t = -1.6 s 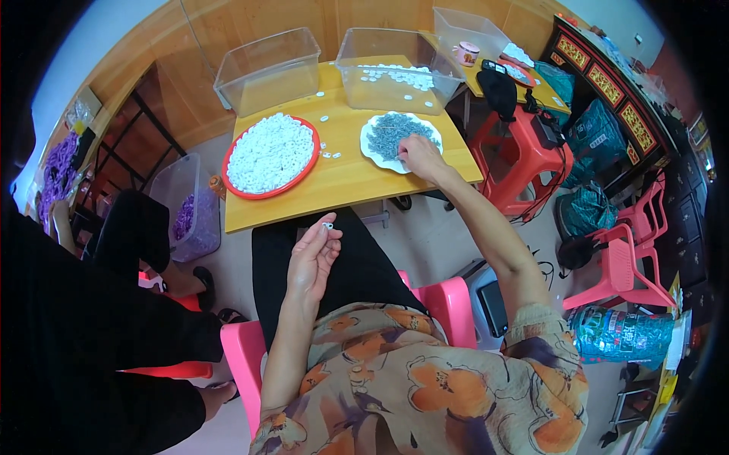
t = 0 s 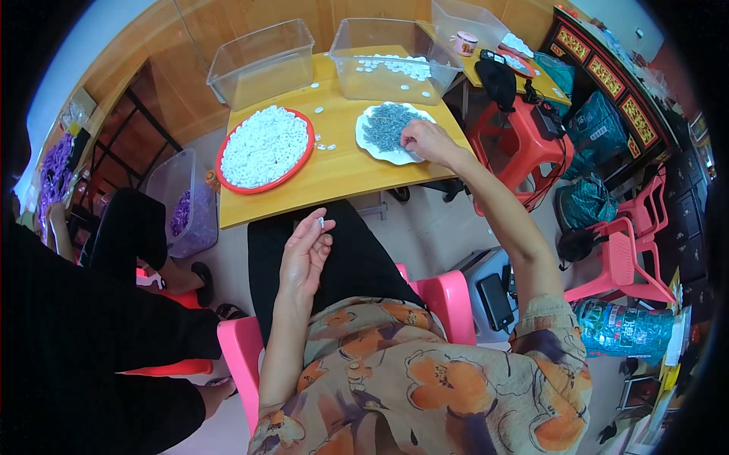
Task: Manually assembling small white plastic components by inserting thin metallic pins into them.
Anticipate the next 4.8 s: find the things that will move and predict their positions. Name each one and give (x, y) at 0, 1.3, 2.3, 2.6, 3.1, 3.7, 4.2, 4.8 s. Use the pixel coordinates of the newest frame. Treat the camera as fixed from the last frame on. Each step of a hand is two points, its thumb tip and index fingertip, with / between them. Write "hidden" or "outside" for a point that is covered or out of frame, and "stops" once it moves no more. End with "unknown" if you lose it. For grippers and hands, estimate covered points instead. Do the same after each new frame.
left hand: (319, 222)/(325, 210) (319, 221)/(326, 210) (313, 218)/(318, 209) (309, 223)/(312, 213) (307, 222)/(310, 212) (309, 222)/(310, 212) (313, 221)/(313, 210) (316, 221)/(316, 213)
right hand: (413, 144)/(411, 143) (425, 143)/(420, 142) (363, 179)/(363, 172) (329, 217)/(324, 202) (329, 217)/(322, 200) (329, 219)/(320, 207) (332, 217)/(323, 202) (330, 212)/(337, 198)

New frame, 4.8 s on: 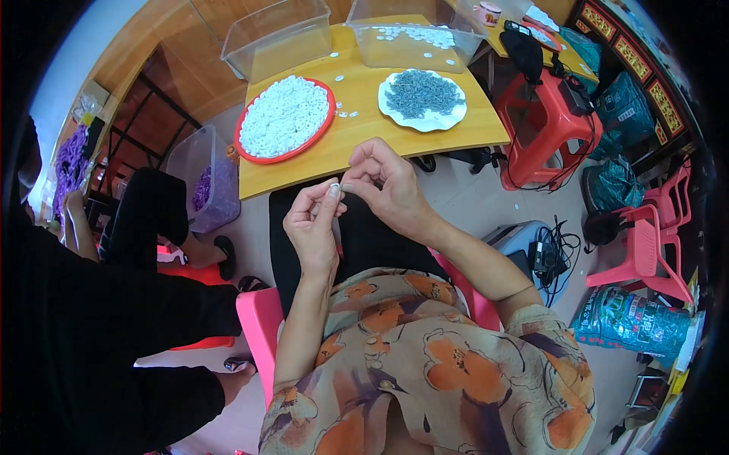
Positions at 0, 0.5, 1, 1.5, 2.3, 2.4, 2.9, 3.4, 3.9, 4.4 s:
small white plastic piece: (336, 188) (333, 188) (331, 187) (247, 192) (256, 193) (261, 193) (280, 195) (294, 198) (297, 211) hidden
thin metal pin: (342, 188) (339, 188) (339, 188) (252, 193) (262, 195) (266, 194) (286, 198) (301, 199) (302, 213) hidden
left hand: (337, 189)/(336, 181) (334, 188)/(335, 181) (330, 189)/(332, 181) (244, 196)/(248, 186) (253, 198)/(256, 185) (258, 196)/(262, 184) (276, 199)/(281, 189) (290, 199)/(294, 189) (294, 211)/(299, 203) unknown
right hand: (351, 180)/(358, 165) (351, 182)/(349, 170) (354, 186)/(347, 182) (370, 178)/(367, 175) (387, 151)/(390, 152) (414, 129)/(416, 131) (448, 111)/(451, 106) (448, 114)/(449, 106) (452, 106)/(454, 105) (440, 109)/(440, 107)

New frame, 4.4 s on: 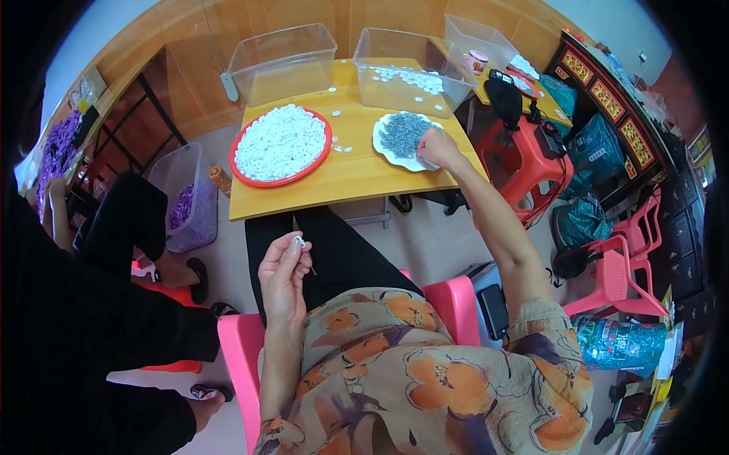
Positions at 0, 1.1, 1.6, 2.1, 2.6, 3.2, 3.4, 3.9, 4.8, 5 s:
right hand: (425, 151)/(425, 149) (329, 238)/(316, 211) (328, 239)/(318, 212) (334, 237)/(329, 217) (335, 235)/(338, 216) (331, 240)/(326, 226) (330, 239)/(327, 231) (330, 235)/(332, 232) (347, 159)/(348, 157) (320, 149)/(317, 148)

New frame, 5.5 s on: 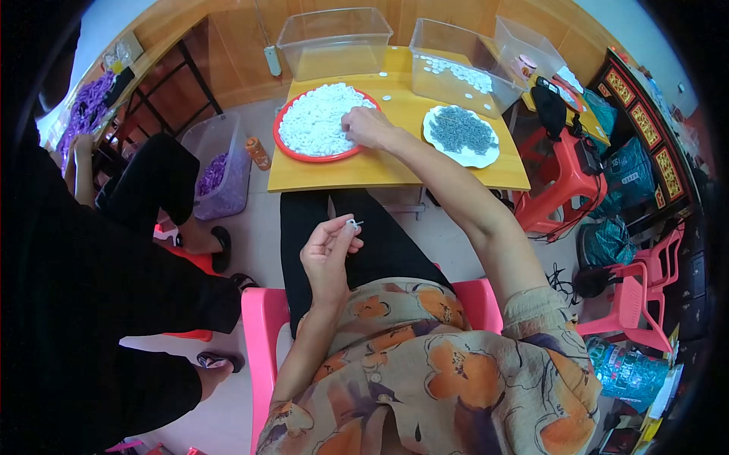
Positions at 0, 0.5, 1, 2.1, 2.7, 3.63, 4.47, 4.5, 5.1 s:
small white plastic piece: (351, 224) (330, 219) (343, 228) (335, 225) (335, 223) (344, 221) (338, 220) (338, 220) (345, 218)
thin metal pin: (360, 222) (336, 220) (348, 228) hidden hidden hidden hidden hidden hidden
small white plastic piece: hidden (348, 164) (343, 208) (350, 204) (347, 211) (346, 212) (342, 214) (342, 213) (348, 212)
left hand: (352, 226)/(353, 217) (329, 223)/(333, 213) (337, 227)/(342, 218) (328, 225)/(332, 217) (329, 223)/(328, 215) (343, 224)/(334, 216) (339, 225)/(326, 212) (339, 224)/(325, 211) (346, 222)/(347, 225)
right hand: (354, 134)/(352, 131) (354, 170)/(358, 170) (361, 216)/(362, 209) (362, 210)/(359, 202) (360, 215)/(350, 204) stops

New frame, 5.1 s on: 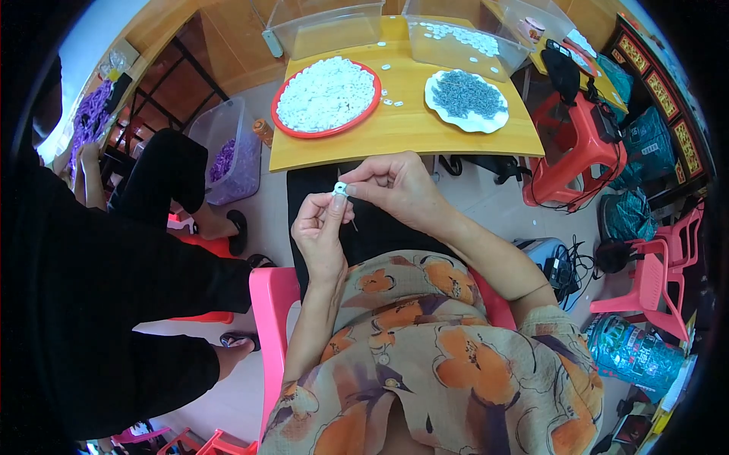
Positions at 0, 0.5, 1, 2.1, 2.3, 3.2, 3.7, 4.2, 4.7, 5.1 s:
small white plastic piece: (339, 193) (344, 198) (344, 205) (340, 231) (341, 228) (332, 201) (325, 202) (419, 22) hidden hidden
small white plastic piece: (341, 187) (346, 189) (346, 197) (339, 220) (340, 218) (332, 194) (326, 200) (419, 20) hidden hidden
left hand: (341, 197)/(342, 199) (343, 200)/(339, 176) (354, 210)/(355, 188) (335, 231)/(350, 200) (331, 230)/(353, 200) (327, 202)/(336, 180) (325, 203)/(334, 188) (376, 204)/(377, 191) (491, 256)/(495, 242) (520, 290)/(510, 290)
right hand: (353, 189)/(345, 183) (362, 185)/(354, 166) (360, 197)/(353, 175) (354, 232)/(362, 216) (355, 232)/(366, 221) (351, 198)/(354, 215) (339, 202)/(343, 224) (421, 31)/(414, 43) (307, 285)/(306, 283) (376, 265)/(375, 265)

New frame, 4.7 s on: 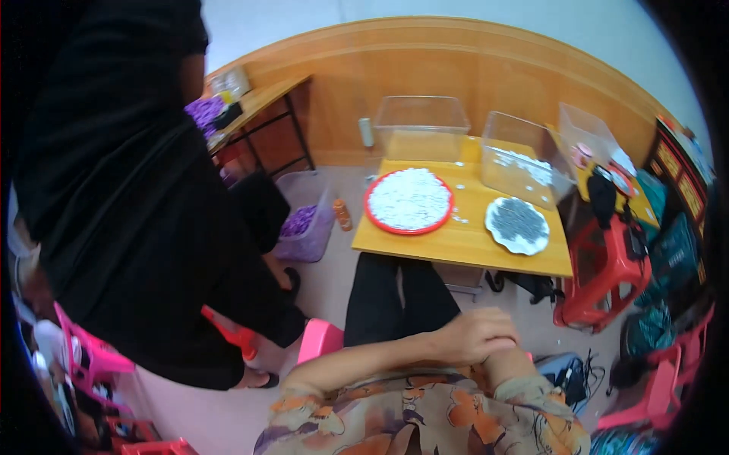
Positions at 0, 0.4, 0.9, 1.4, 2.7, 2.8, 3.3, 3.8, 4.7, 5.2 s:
small white plastic piece: (464, 221) (464, 221) (464, 221) (464, 221) (464, 221) (464, 221) (464, 221) (456, 247) (437, 300) (437, 304)
left hand: (510, 344)/(514, 334) (528, 375)/(520, 378) (527, 378)/(518, 377) (531, 380)/(517, 379) (528, 370)/(527, 366) (511, 348)/(518, 347) (444, 301)/(448, 309) (442, 307)/(446, 314) (434, 300)/(438, 295) (435, 301)/(438, 300)
right hand: (349, 347)/(348, 346) (412, 348)/(410, 349) (345, 367)/(345, 369) (339, 372)/(339, 372) (357, 357)/(358, 358) (377, 330)/(377, 330) (480, 228)/(479, 229) (465, 245)/(470, 244) (476, 264)/(478, 268) (514, 226)/(515, 220)

